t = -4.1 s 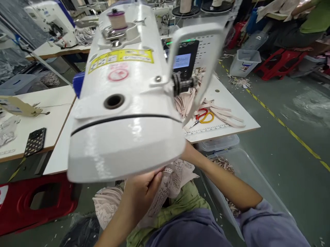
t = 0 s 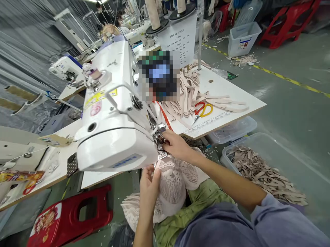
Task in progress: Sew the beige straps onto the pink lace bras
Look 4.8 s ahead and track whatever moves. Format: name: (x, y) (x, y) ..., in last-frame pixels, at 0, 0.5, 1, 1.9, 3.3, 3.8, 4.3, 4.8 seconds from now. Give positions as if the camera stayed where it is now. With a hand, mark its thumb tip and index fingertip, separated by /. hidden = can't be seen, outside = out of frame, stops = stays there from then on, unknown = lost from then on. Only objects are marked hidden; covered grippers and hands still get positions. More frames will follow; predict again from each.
pink lace bra: (174, 180) (181, 183) (188, 186) (187, 199) (179, 179) (183, 198) (183, 201) (183, 197)
beige strap: (163, 154) (190, 155) (221, 156) (182, 183) (178, 197) (176, 185) (181, 183) (180, 179)

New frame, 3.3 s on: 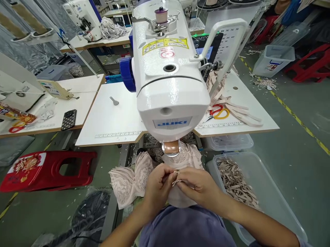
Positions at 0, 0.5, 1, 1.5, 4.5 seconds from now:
pink lace bra: (183, 165) (182, 182) (182, 184) (183, 182) (182, 161)
beige strap: (177, 180) (179, 169) (184, 169) (184, 165) hidden
left hand: (174, 172)/(177, 177) (172, 173)/(177, 174) (173, 171)/(176, 173) (174, 163)/(174, 168) (165, 158)/(167, 153)
right hand: (178, 183)/(177, 189) (181, 163)/(182, 170) (180, 173)/(178, 179) (179, 163)/(177, 165) (182, 144)/(179, 137)

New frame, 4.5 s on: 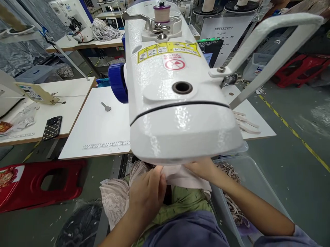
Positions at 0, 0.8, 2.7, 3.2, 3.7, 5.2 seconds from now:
pink lace bra: (180, 177) (150, 212) (184, 195) (182, 199) (178, 199) (186, 187)
red and yellow scissors: hidden hidden hidden (201, 201) (193, 197) hidden
beige strap: hidden (147, 180) (169, 186) (169, 183) (168, 178) (182, 182)
left hand: (161, 175)/(163, 168) (140, 185)/(141, 196) (168, 179)/(168, 186) (170, 180)/(172, 187) (165, 178)/(167, 188) (177, 188)/(176, 195)

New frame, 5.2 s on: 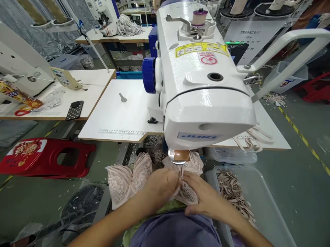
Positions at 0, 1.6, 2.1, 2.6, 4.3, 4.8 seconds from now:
pink lace bra: (185, 180) (187, 168) (193, 168) (197, 168) (190, 206) (195, 190)
left hand: (177, 179)/(174, 185) (174, 162)/(173, 160) (177, 160)/(179, 158) (183, 158)/(187, 157) (169, 185)/(163, 196) (210, 216)/(199, 215)

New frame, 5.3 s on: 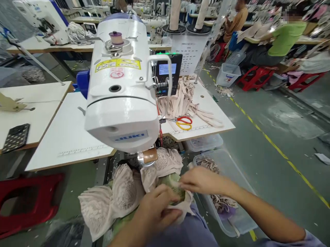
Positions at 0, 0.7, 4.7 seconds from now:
pink lace bra: (164, 177) (162, 195) (159, 170)
beige strap: (177, 184) (160, 178) hidden
left hand: (175, 205)/(177, 195) (161, 181)/(155, 197) (145, 169)/(149, 163)
right hand: (180, 194)/(183, 196) (159, 178)/(158, 189) (149, 140)/(149, 140)

